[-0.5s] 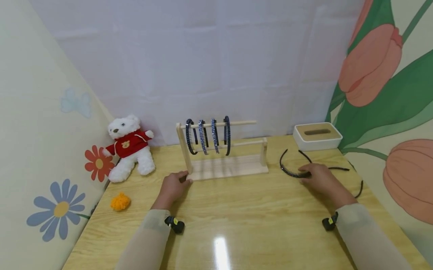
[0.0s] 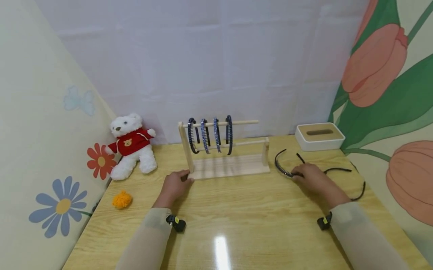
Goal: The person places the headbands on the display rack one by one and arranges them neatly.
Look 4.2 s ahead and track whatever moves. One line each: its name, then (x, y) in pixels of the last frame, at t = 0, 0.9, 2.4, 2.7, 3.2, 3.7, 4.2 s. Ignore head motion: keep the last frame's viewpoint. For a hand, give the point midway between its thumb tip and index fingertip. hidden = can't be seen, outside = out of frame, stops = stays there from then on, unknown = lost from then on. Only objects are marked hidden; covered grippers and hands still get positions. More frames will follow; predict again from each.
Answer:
black toothed headband: (290, 165) (294, 150) (258, 130) (246, 134) (242, 134) stops
right hand: (277, 174) (282, 138) (249, 122) (235, 125) (230, 126) stops

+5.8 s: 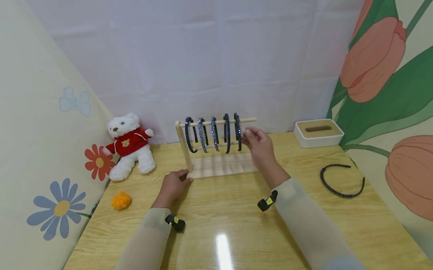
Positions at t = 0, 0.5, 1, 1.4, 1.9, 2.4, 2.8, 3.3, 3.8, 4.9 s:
black toothed headband: (342, 181) (342, 181) (342, 181) (342, 181) (328, 177) (302, 153) (295, 130) (271, 118) (256, 130) (249, 133)
right hand: (231, 130) (262, 161) (300, 173) (318, 182) (304, 186) (292, 146) (290, 120) (265, 111) (246, 122) (239, 123)

